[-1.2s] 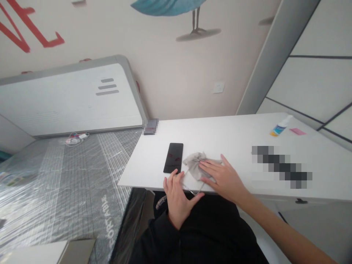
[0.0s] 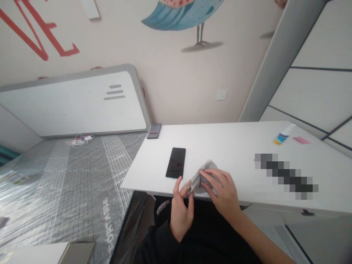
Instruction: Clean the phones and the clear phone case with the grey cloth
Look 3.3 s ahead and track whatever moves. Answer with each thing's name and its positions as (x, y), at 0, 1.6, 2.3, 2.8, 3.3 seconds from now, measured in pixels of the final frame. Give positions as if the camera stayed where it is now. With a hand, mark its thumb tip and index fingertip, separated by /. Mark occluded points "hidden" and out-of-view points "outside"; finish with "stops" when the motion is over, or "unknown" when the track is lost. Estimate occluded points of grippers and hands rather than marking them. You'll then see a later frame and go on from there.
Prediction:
grey cloth: (202, 176) (191, 195) (202, 183) (197, 188) (208, 178)
clear phone case: (191, 186) hidden hidden hidden (200, 185)
left hand: (190, 192)/(183, 177) (192, 193)/(197, 194) (190, 191)/(195, 197) (192, 190)/(198, 195) (193, 190)/(201, 186)
right hand: (204, 181)/(200, 171) (198, 186)/(194, 183) (194, 182)/(193, 188) (194, 179)/(192, 184) (206, 168)/(201, 173)

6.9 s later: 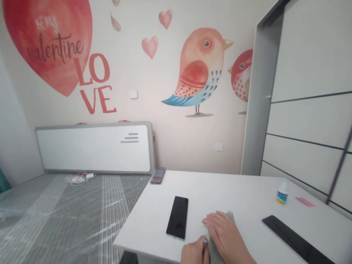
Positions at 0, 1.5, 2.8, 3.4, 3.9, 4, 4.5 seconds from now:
grey cloth: (217, 242) (220, 243) (213, 253) (226, 239) (232, 247) (231, 252) outside
clear phone case: (207, 241) hidden (226, 244) (197, 239) (219, 250) (218, 252) outside
left hand: (209, 254)/(211, 254) outside/(207, 233) outside/(205, 230) outside/(226, 229) outside/(206, 226) outside/(208, 230) outside/(199, 247)
right hand: (209, 227)/(202, 230) outside/(215, 238) outside/(205, 244) (226, 245)/(219, 224) (235, 232)/(231, 248) (232, 236)/(229, 251) outside

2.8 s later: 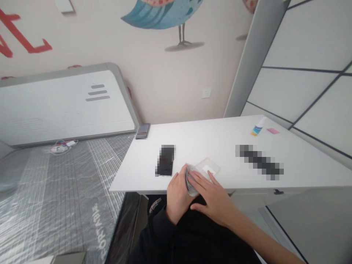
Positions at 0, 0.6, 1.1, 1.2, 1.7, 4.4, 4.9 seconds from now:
grey cloth: (193, 180) (204, 172) (208, 174) (207, 178) (206, 196) (176, 187) (181, 182)
clear phone case: (203, 172) (179, 177) (197, 181) (197, 183) (190, 197) hidden hidden
left hand: (195, 186)/(187, 167) (216, 191)/(205, 165) (204, 195)/(187, 167) (204, 197)/(189, 169) (186, 202)/(178, 188) (171, 165)/(173, 155) unknown
right hand: (188, 206)/(187, 176) (204, 176)/(199, 162) (212, 165)/(207, 174) (209, 168)/(205, 177) (201, 194)/(198, 195) (165, 231)/(172, 171) (174, 217)/(180, 162)

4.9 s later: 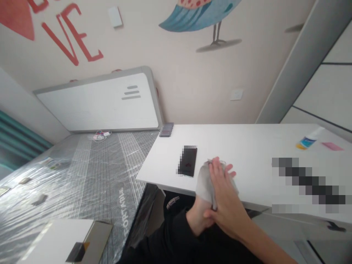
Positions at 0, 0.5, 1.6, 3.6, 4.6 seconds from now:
grey cloth: (208, 183) hidden (210, 176) hidden (215, 188)
clear phone case: hidden (251, 192) (226, 164) (233, 186) (225, 176)

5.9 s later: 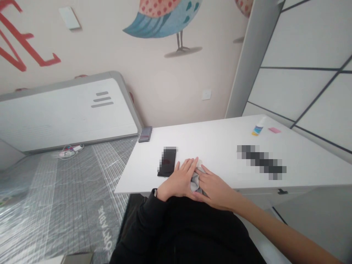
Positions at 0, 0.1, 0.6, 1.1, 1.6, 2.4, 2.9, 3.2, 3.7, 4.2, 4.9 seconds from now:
grey cloth: (196, 180) (199, 181) (196, 184) (214, 159) (214, 155) (214, 155) (214, 155) (210, 154) (225, 158) (187, 171) (190, 175)
clear phone case: (196, 173) (197, 175) (194, 169) (191, 165) (180, 160) stops
lilac smartphone: (261, 161) (261, 161) (261, 161) (261, 161) (258, 158) (250, 168) (191, 173) (181, 175) (184, 178) (191, 188) (191, 186)
left hand: (205, 201)/(198, 158) (204, 201)/(199, 159) (202, 199)/(199, 159) (192, 188)/(192, 158) (184, 183)/(180, 163) (198, 179)/(194, 160) (184, 171)/(192, 161) (170, 165)/(187, 162) (171, 165)/(193, 165) (183, 169)/(194, 164) (185, 171)/(199, 171)
right hand: (191, 197)/(187, 179) (196, 208)/(192, 188) (190, 208)/(189, 180) (216, 158)/(214, 167) (244, 154)/(248, 146) (265, 163)/(232, 156) (194, 186)/(192, 168) (206, 164)/(205, 157) (228, 146)/(224, 148) (187, 176)/(184, 165) (185, 195)/(184, 168)

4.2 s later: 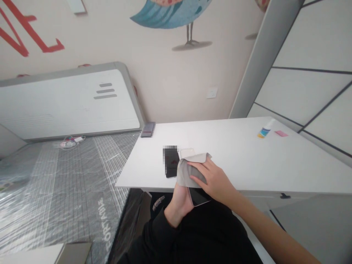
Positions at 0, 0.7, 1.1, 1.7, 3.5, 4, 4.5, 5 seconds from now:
grey cloth: (191, 169) (194, 174) (194, 182) (208, 171) (180, 173) (184, 169) (190, 155) (180, 171)
lilac smartphone: (196, 187) (196, 185) (197, 183) (199, 180) hidden (191, 189) (181, 171) (181, 161)
left hand: (186, 167)/(197, 162) (188, 169)/(202, 170) unknown
right hand: (191, 174)/(187, 163) (187, 193)/(188, 166) (184, 208)/(182, 181) (200, 175)/(195, 162) (177, 192)/(172, 167) (187, 174)/(180, 167) (181, 178)/(181, 157) (181, 183)/(186, 160)

